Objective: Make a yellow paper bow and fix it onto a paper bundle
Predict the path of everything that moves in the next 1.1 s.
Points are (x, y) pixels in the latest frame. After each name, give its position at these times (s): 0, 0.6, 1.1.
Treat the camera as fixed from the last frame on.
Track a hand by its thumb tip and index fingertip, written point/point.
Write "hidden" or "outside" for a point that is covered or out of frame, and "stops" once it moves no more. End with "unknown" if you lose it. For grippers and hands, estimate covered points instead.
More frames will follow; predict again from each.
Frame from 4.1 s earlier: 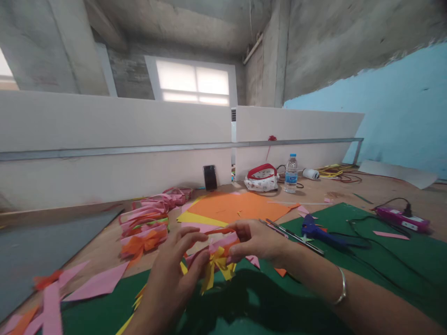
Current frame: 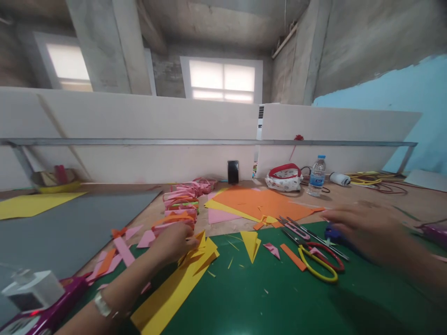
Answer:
yellow triangular paper offcuts: (251, 245) (227, 262) (213, 257)
bunch of yellow paper scraps: (198, 248) (183, 258) (189, 266)
left hand: (201, 239)/(197, 236) (168, 249)/(167, 262) (189, 268)/(185, 265)

